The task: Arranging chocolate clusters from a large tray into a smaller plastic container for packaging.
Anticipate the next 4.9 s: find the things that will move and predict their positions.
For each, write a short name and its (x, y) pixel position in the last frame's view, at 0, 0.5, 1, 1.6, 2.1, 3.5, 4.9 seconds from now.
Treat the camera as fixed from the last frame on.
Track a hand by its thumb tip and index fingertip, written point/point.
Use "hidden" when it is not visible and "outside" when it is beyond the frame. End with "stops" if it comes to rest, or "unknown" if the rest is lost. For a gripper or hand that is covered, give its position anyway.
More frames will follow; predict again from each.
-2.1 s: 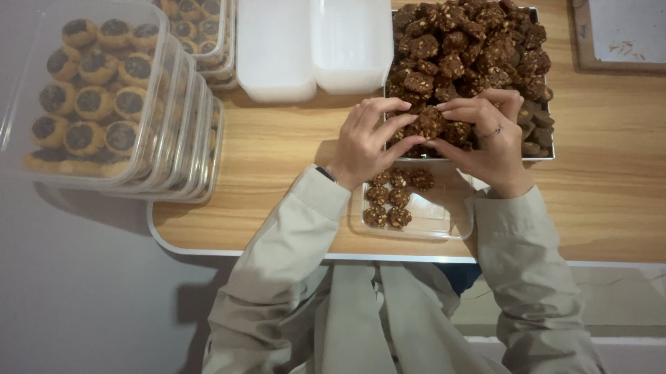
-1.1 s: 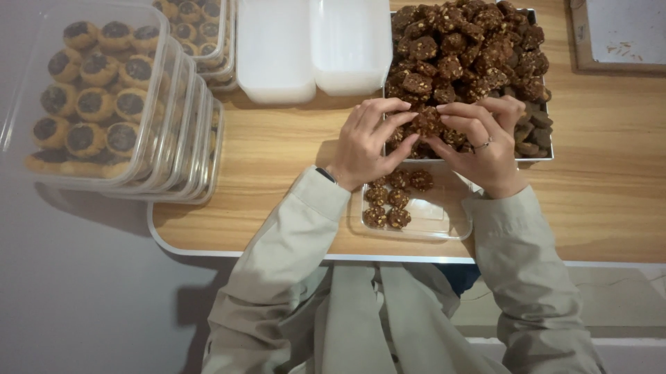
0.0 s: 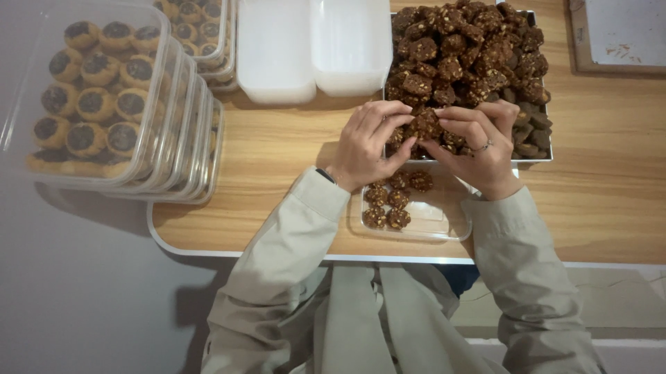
nutty chocolate cluster: (426, 124) (424, 125) (423, 126) (424, 125) (422, 125) (423, 132) (422, 149)
right hand: (425, 133)/(438, 124) (420, 135)/(437, 126) (421, 135)/(439, 126) (422, 134)/(436, 122) (420, 135)/(430, 125) (423, 135)/(431, 115) (417, 164)/(428, 142)

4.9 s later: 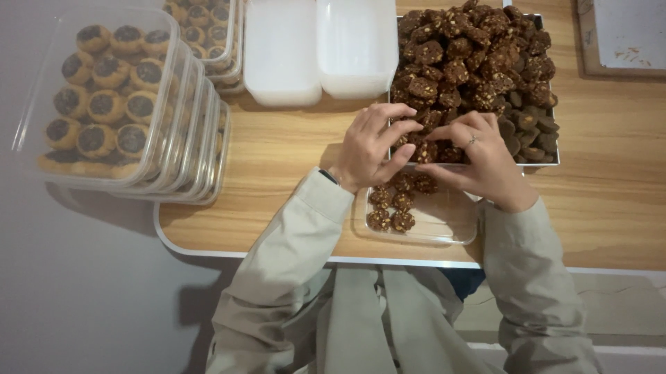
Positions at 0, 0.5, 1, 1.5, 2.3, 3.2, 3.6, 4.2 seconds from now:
nutty chocolate cluster: (426, 152) (423, 194) (421, 214) (424, 210) (424, 206) hidden hidden hidden
right hand: (421, 167)/(432, 144) (425, 210)/(424, 178) (421, 234)/(426, 202) (424, 229)/(429, 197) (427, 227)/(429, 194) (458, 141)/(476, 119) (468, 129)/(483, 105) (460, 131)/(467, 125)

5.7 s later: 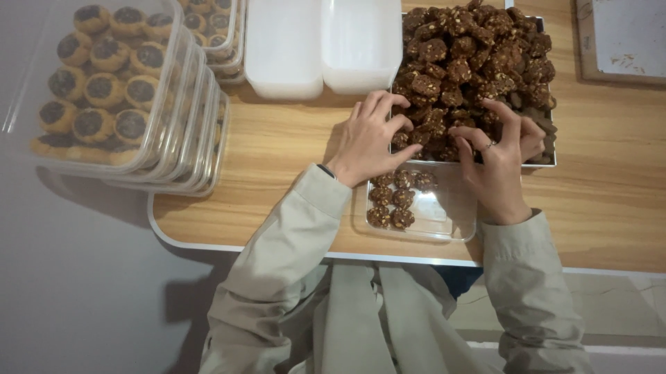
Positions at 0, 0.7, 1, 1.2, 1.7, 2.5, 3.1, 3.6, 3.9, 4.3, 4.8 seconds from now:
nutty chocolate cluster: hidden hidden hidden hidden (436, 152) (440, 153) (439, 164) (438, 176) (435, 187) (429, 203) (425, 204)
left hand: (414, 146)/(406, 132) (418, 150)/(412, 135) (416, 150)/(414, 138) (418, 152)/(416, 138) (434, 154)/(432, 143) (441, 167)/(434, 139) (443, 177)/(433, 149) (442, 191)/(431, 162) (441, 179)/(429, 155) (435, 161)/(426, 149) (432, 159)/(425, 148)
right hand: (462, 135)/(454, 132) (450, 143)/(451, 135) (443, 145)/(446, 138) (442, 148)/(445, 139) (436, 159)/(441, 140) (441, 162)/(446, 137) (435, 182)/(442, 150) (437, 191)/(441, 165) (436, 201)/(435, 176) (431, 216)/(433, 190) (427, 221)/(432, 191)

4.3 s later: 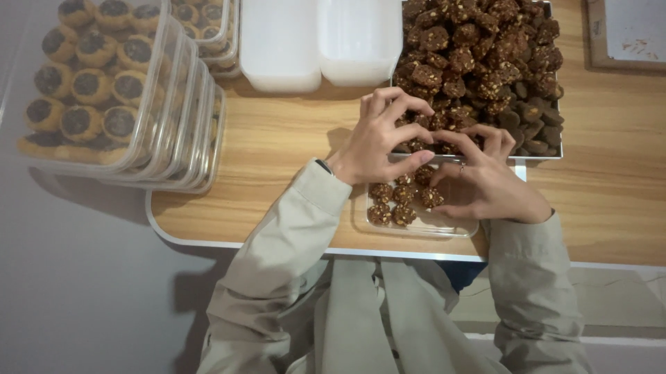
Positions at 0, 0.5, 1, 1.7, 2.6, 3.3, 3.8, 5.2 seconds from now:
left hand: (436, 155)/(428, 143) (433, 153)/(426, 142) (431, 151)/(425, 141) (420, 119)/(414, 119) (399, 117)/(410, 108) (402, 119)/(408, 116) (404, 121)/(410, 116) (428, 139)/(431, 119)
right hand: (432, 211)/(435, 185) (428, 216)/(434, 185) (429, 216)/(434, 188) (426, 203)/(436, 169) (469, 132)/(469, 123) (463, 133)/(470, 113) (444, 149)/(454, 114) (430, 179)/(429, 140)

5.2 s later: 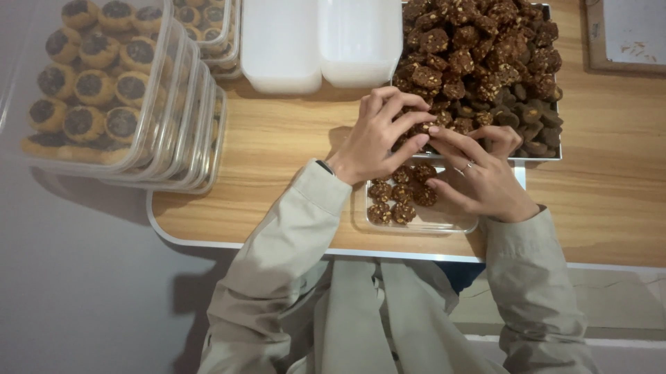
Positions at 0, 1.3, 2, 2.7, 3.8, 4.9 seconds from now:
nutty chocolate cluster: hidden (437, 148) (441, 158) (426, 207) (427, 210) (423, 217)
left hand: (428, 139)/(431, 120) (436, 156)/(440, 135) (436, 176)/(444, 141) (429, 139)/(428, 127) (418, 123)/(421, 118) (417, 124)/(420, 118)
right hand: (430, 179)/(430, 140) (438, 154)/(451, 139) (447, 161)/(446, 152) (431, 212)/(433, 205) (435, 221)/(443, 215) (432, 220)/(437, 218)

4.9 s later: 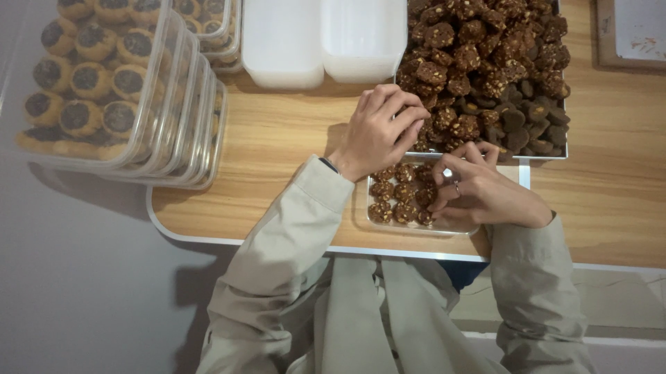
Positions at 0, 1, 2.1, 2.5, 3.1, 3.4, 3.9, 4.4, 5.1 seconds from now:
nutty chocolate cluster: (426, 216) (420, 219) (420, 222) stops
right hand: (434, 219)/(440, 217) (431, 227)/(425, 210) (431, 227)/(426, 216) (429, 226)/(427, 219) (431, 227)/(425, 220) (426, 226)/(429, 221) (426, 221)/(420, 211) (428, 227)/(421, 220) (425, 230)/(414, 215)

